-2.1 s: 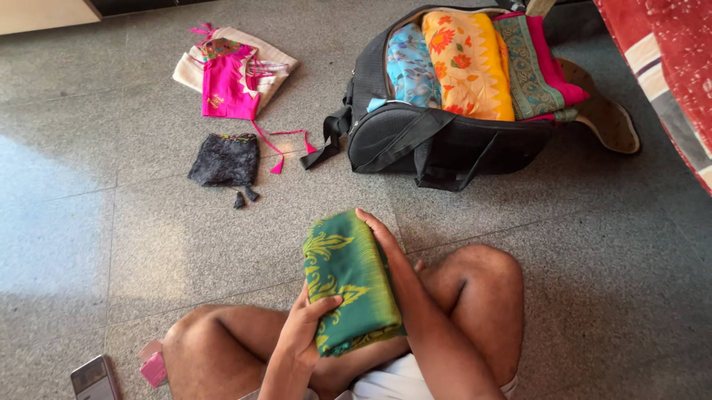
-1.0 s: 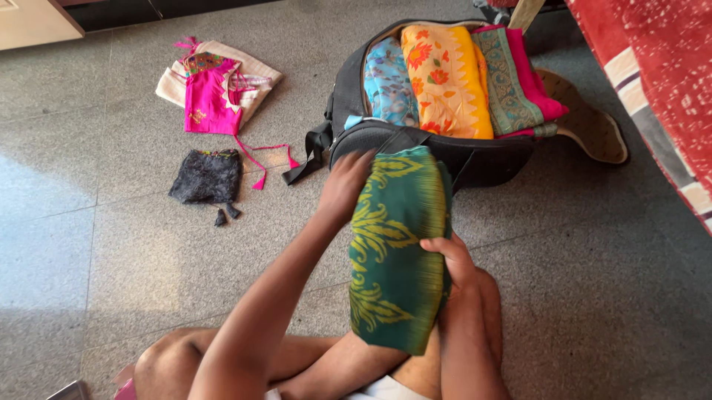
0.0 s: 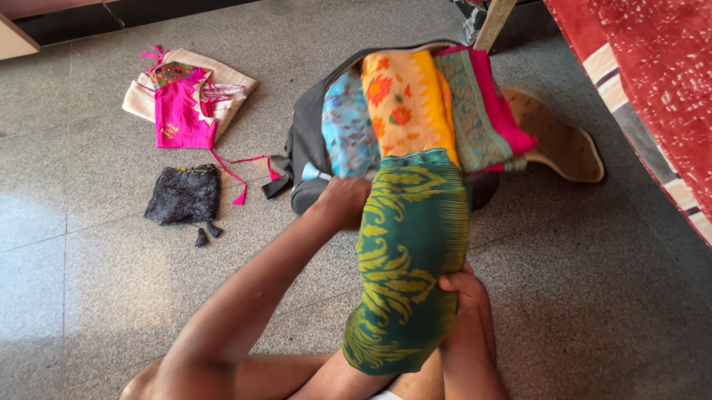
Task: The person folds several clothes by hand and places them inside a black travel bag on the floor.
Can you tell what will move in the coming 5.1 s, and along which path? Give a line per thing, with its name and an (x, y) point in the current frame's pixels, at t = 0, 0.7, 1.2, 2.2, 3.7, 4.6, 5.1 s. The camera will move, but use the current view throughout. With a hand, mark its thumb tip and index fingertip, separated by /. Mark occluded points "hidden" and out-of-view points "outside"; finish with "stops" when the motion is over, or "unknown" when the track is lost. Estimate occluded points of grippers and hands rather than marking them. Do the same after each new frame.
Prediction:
green saree with yellow pattern: (409, 261) (494, 250) (504, 250) (433, 121) (338, 158) (344, 175) (337, 167)
black travel bag: (373, 144) (375, 195) (371, 204) (352, 195) (358, 202) (372, 197) (374, 203)
left hand: (373, 213)/(371, 199) (393, 234)/(385, 220) (383, 241)/(387, 235) (399, 264)/(392, 251) (382, 255)/(356, 224) (404, 267)/(362, 248) (378, 270)/(364, 242)
right hand: (445, 282)/(429, 241) (529, 287)/(509, 236) (539, 282)/(518, 239) (468, 102)/(459, 97) (353, 148)/(370, 90) (317, 132)/(332, 121) (399, 183)/(412, 186)

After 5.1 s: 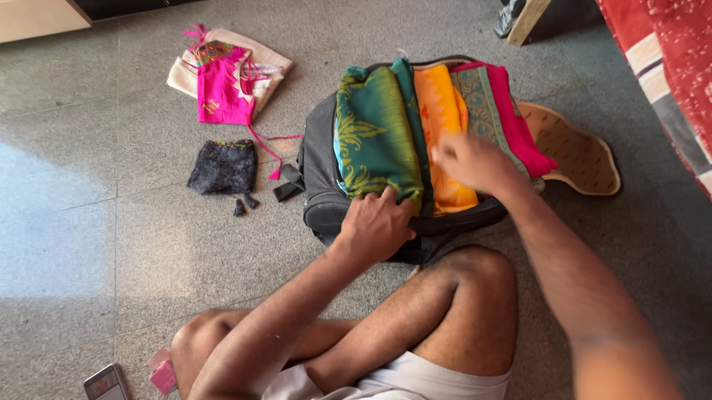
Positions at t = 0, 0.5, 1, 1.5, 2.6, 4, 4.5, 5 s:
green saree with yellow pattern: (380, 136) (377, 123) (375, 128) (370, 124) (381, 133) (377, 123) stops
black travel bag: (414, 172) (414, 165) (415, 162) (410, 160) (413, 160) (415, 156) (417, 152) (412, 151)
left hand: (414, 237)/(402, 210) (431, 192)/(436, 186) (445, 177)/(446, 166) (437, 178)/(437, 156) (405, 216)/(400, 219) (424, 200)/(417, 196) (468, 214)/(484, 168) (485, 196)/(528, 161)
right hand: (437, 156)/(449, 160) (464, 206)/(462, 206) (471, 212)/(478, 216) (445, 219)/(437, 223) (445, 220)/(433, 220) (505, 202)/(488, 189) (494, 263)/(497, 261) (532, 234)/(528, 221)

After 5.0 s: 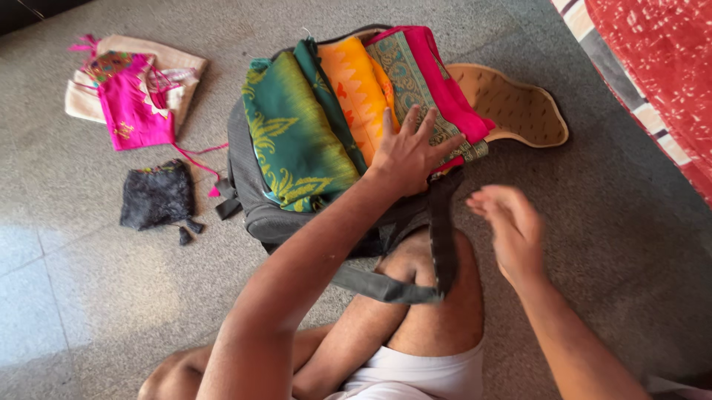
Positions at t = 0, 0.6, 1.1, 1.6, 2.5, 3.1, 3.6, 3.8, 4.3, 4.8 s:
green saree with yellow pattern: (298, 128) (298, 128) (298, 128) (298, 128) (298, 128) (298, 128) (298, 128) (315, 195) (316, 191) (321, 201)
black travel bag: (343, 150) (343, 153) (340, 148) (350, 156) (334, 180) (315, 201) (319, 195) (322, 192) (320, 187) (331, 191)
pink saree with green-gold border: (425, 91) (418, 91) (421, 87) (417, 113) stops
left hand: (428, 180)/(462, 135) (430, 163)/(441, 127) (425, 172)/(441, 125) (401, 224)/(380, 213) (341, 236)/(307, 224) (332, 277)/(295, 268) (239, 189)/(226, 189) (251, 168)/(232, 163) (234, 136)/(232, 126) (242, 132)/(241, 130)
right hand: (481, 211)/(474, 199) (438, 196)/(452, 204) (579, 215)/(574, 225) (457, 210)/(463, 197) (387, 220)/(401, 194) (379, 269)/(395, 246) (263, 229)/(254, 182) (251, 192)/(248, 141) (265, 193)/(267, 150) (259, 190)/(273, 149)

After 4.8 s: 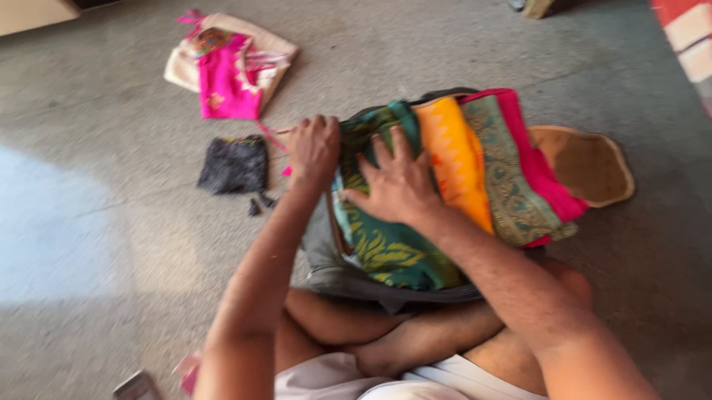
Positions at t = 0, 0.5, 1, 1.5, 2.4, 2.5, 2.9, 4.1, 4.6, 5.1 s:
green saree with yellow pattern: (395, 211) (390, 192) (402, 211) (427, 210) (389, 106) (391, 106) (404, 110) (427, 210) (453, 195) (453, 195)
black travel bag: (423, 211) (428, 189) (459, 186) (453, 185) (423, 192) stops
pink saree with green-gold border: (518, 169) (518, 169) (518, 169) (518, 169) (518, 169) (518, 169) (518, 169) (508, 162) (505, 162) (492, 180)
left hand: (332, 130)/(330, 128) (352, 101)/(350, 93) (374, 88)/(370, 90) (370, 85)/(360, 89) (385, 131)/(381, 110) (387, 132)/(383, 106) (385, 135)/(379, 96) (438, 161)/(439, 127) (481, 112)/(473, 84) (472, 130)/(464, 124)
right hand: (347, 194)/(362, 155) (343, 187)/(355, 140) (347, 183)/(354, 137) (369, 188)/(378, 132) (420, 172)/(417, 139) (419, 170)/(417, 137) (412, 177)/(423, 133) (491, 133)/(525, 98) (453, 160)/(483, 134) (495, 168)/(518, 144)

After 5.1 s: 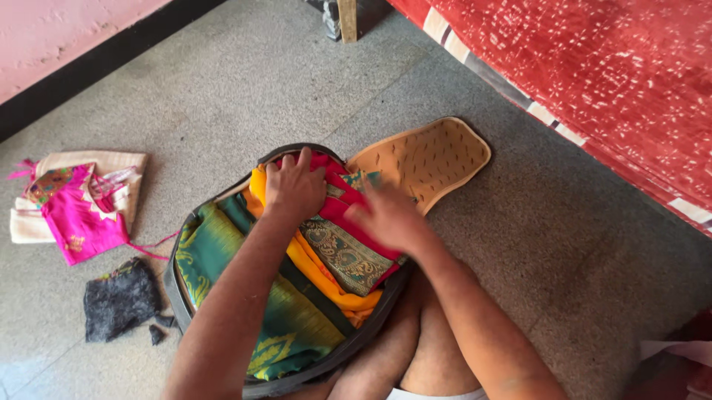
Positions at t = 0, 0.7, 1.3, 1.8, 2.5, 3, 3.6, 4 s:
pink saree with green-gold border: (347, 228) (332, 242) (335, 226) (335, 218) (335, 221) (334, 218) (340, 220) (329, 212)
left hand: (322, 185)/(317, 180) (348, 170)/(343, 141) (364, 216)/(358, 174) (363, 220)/(354, 180) (364, 224)/(346, 189) (363, 220)/(349, 190) (378, 214)/(366, 179) (382, 259)/(381, 237)
right hand: (351, 213)/(365, 181) (339, 234)/(336, 214) (339, 208)/(333, 189) (339, 197)/(337, 181) (313, 165)/(315, 156) (312, 160)/(313, 166) (426, 191)/(435, 182) (414, 200)/(431, 181)

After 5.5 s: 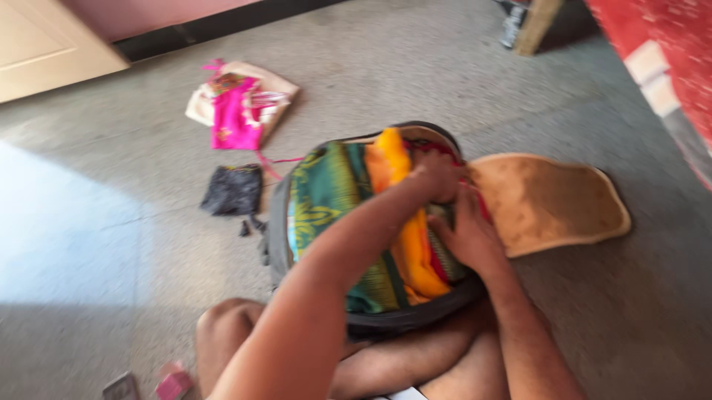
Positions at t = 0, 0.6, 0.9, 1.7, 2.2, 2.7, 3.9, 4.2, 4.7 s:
green saree with yellow pattern: (339, 217) (339, 217) (333, 225) (335, 240) (312, 239) (311, 238) (290, 208) (282, 207) (282, 207)
black travel bag: (380, 233) (366, 230) (366, 230) (354, 233) (365, 229) (360, 229) (348, 207) (345, 205) (361, 212)
pink saree with green-gold border: (451, 206) (447, 201) (426, 194) stops
left hand: (464, 191)/(462, 175) (401, 203)/(394, 156) (374, 221)/(351, 165) (305, 202)/(300, 207) (321, 139)/(323, 138) (317, 154)/(318, 152) (327, 291)/(322, 254) (350, 273)/(336, 235) (297, 156)/(279, 131)
right hand: (431, 220)/(466, 183) (435, 211)/(454, 182) (370, 171)/(370, 143) (313, 186)/(324, 157) (292, 199)/(302, 166) (292, 198)/(300, 169) (343, 291)/(384, 279) (365, 263)/(399, 241) (398, 230)/(441, 215)

